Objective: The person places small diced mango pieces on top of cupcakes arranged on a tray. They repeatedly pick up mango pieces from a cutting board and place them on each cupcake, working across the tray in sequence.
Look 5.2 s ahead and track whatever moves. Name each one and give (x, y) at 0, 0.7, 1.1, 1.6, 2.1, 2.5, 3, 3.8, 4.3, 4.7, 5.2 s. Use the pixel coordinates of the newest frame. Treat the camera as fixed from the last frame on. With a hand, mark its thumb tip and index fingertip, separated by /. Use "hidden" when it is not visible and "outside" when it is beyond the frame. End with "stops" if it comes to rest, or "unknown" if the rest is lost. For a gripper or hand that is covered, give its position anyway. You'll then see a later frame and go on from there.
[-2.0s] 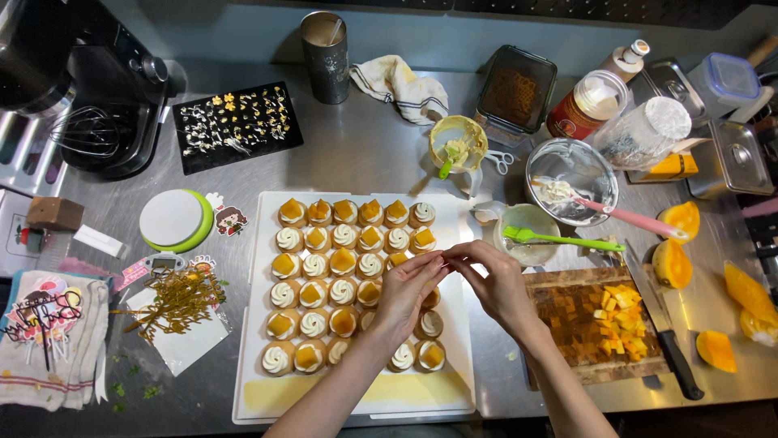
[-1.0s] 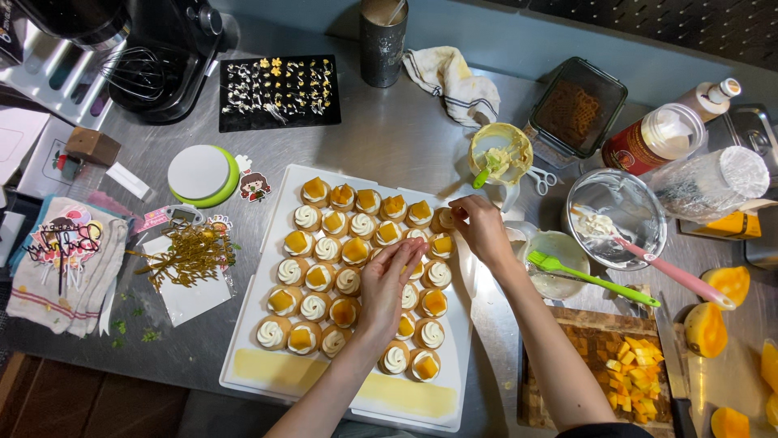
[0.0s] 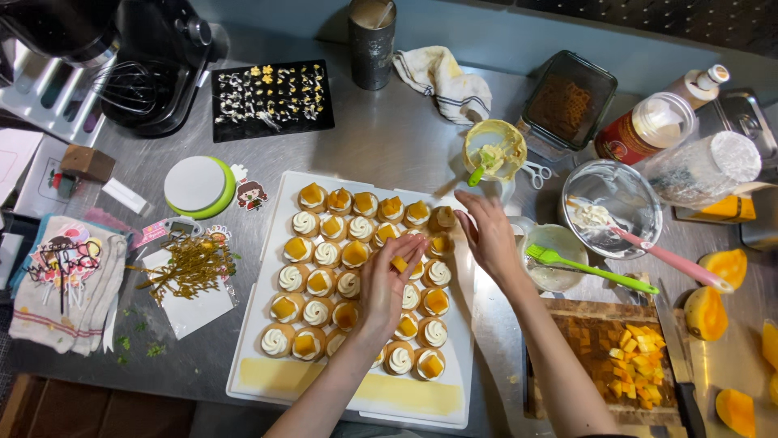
small mango piece: (399, 264) (483, 249) (442, 218) (441, 218) hidden hidden hidden hidden hidden hidden hidden
handful of diced mango: hidden hidden hidden hidden hidden hidden (576, 360) (519, 352) (547, 344) (515, 336) (509, 332)
left hand: (393, 236)/(413, 233) (450, 271)/(457, 259) (407, 261)/(413, 249) (403, 257)/(411, 247) (529, 314)/(542, 319) (570, 353)/(579, 356) (585, 357)/(592, 354) (511, 336)/(515, 324) (549, 329)/(552, 317) (538, 334)/(537, 320) (475, 304)/(477, 297)
right hand: (456, 211)/(453, 198) (478, 252)/(488, 239) (445, 221)/(446, 211) (446, 218)/(445, 212) (613, 343)/(611, 330) (603, 392)/(622, 394) (556, 367)/(571, 347) (526, 367)/(532, 348) (574, 363)/(583, 346) (541, 352)/(547, 336) (486, 313)/(487, 298)

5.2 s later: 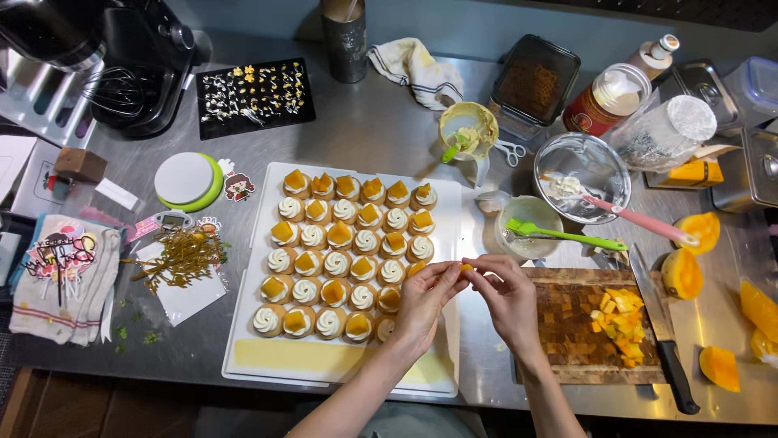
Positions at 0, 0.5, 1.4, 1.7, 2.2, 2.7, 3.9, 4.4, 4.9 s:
black-handled kitchen knife: (660, 322) (660, 322) (579, 359) (571, 360) (616, 360) (673, 333) (673, 333) (676, 351) (572, 371)
handful of diced mango: (492, 294) (487, 291) (552, 297) (541, 303) (555, 295) (553, 302) (551, 302) (556, 311) (556, 308)
left hand: (457, 265)/(459, 261) (515, 291)/(510, 282) (556, 307)/(558, 292) (553, 305)/(559, 291) (562, 306)/(562, 287) (513, 302)/(510, 285) (562, 305)/(566, 281) (560, 321)/(561, 307) (547, 319)/(553, 308)
right hand: (467, 272)/(467, 257) (595, 307)/(596, 295) (586, 401)/(581, 418) (576, 401)/(575, 417) (622, 412)/(606, 417) (589, 331)/(584, 313) (639, 350)/(639, 340) (662, 387)/(654, 399) (589, 419)/(588, 425)

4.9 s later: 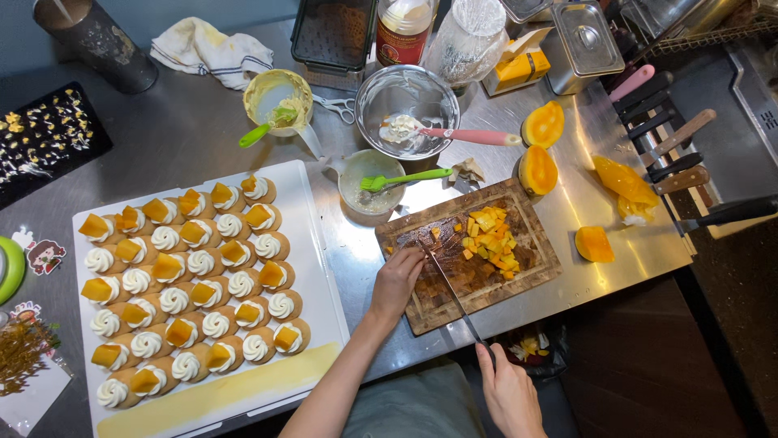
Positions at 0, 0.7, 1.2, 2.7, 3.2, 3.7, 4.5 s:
black-handled kitchen knife: (459, 307) (515, 271) (516, 231) stops
handful of diced mango: (427, 254) (427, 251) (425, 256) (247, 240) (225, 256) (227, 246) (262, 243)
small mango cube: hidden hidden hidden (266, 185) (264, 182) (246, 187) (246, 187)
left hand: (425, 266)/(426, 254) (432, 262)/(424, 241) (383, 257)/(367, 239) (220, 228)/(233, 215) (192, 246)/(214, 231) (191, 234)/(221, 217) (240, 224)/(254, 213)
right hand: (479, 347)/(490, 349) (520, 306)/(525, 309) (425, 271)/(434, 226) (265, 194)/(263, 178) (279, 186)/(268, 181) (251, 179)/(244, 171) (260, 226)/(258, 210)

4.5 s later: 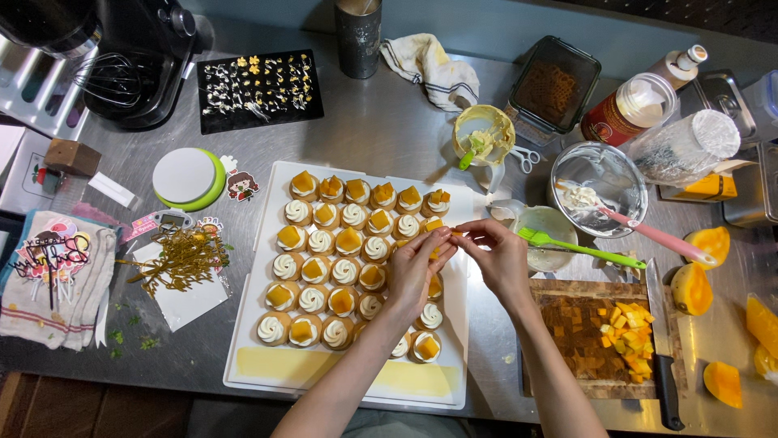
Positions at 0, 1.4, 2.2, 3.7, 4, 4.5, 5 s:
handful of diced mango: (434, 253) (396, 226) (391, 235) (497, 331) (486, 319) (497, 326) (471, 311)
left hand: (439, 233)/(445, 226) (389, 207)/(402, 198) (384, 216)/(397, 209) (504, 315)/(516, 318) (488, 309)/(495, 302) (494, 317)/(501, 306) (463, 305)/(469, 297)
right hand: (452, 242)/(458, 227) (438, 207)/(448, 193) (454, 199)/(435, 194) (592, 354)/(607, 345) (577, 336)/(591, 324) (505, 337)/(512, 324) (476, 321)/(479, 307)

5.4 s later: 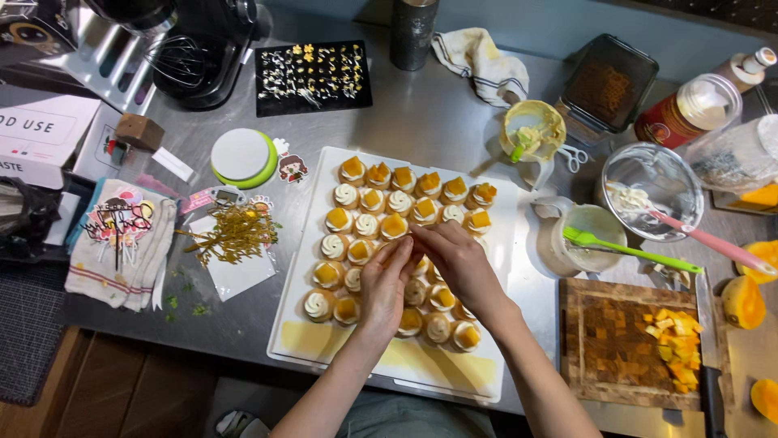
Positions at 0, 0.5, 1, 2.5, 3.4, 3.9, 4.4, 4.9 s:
handful of diced mango: (432, 262) (318, 210) (296, 208) hidden (323, 195) (322, 195) (318, 196) (315, 197)
left hand: (410, 242)/(409, 235) (313, 189)/(329, 187) (285, 192)/(308, 184) (338, 193)/(344, 188) (323, 174)/(339, 179) (311, 177)/(337, 175) (343, 193)/(351, 186) (338, 189)/(345, 185)
right hand: (421, 245)/(409, 230) (357, 188)/(360, 176) (362, 196)/(362, 190) (340, 196)/(343, 182) (352, 195)/(350, 187) (315, 198)/(310, 176) (340, 203)/(333, 185) (339, 206)/(334, 184)

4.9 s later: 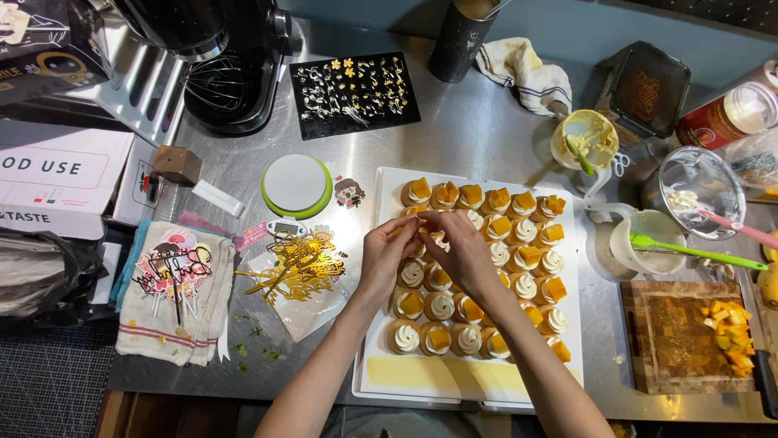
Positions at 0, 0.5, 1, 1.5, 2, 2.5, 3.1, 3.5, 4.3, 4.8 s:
handful of diced mango: (386, 227) (385, 229) (372, 225) hidden hidden hidden (381, 208) hidden hidden hidden
left hand: (419, 220)/(419, 213) (385, 207)/(401, 207) (367, 206)/(385, 203) (405, 215)/(419, 211) (424, 229)/(422, 219) (421, 231)/(421, 223) (406, 202)/(403, 198) (412, 227)/(417, 211) (411, 229)/(414, 216) (415, 207)/(425, 197)
right hand: (423, 238)/(418, 216) (429, 223)/(431, 214) (415, 226)/(416, 224) (407, 235)/(403, 220) (422, 239)/(420, 226) (425, 236)/(421, 226) (428, 226)/(426, 219) (426, 224)/(423, 222) (429, 224)/(425, 214) (436, 219)/(431, 208)

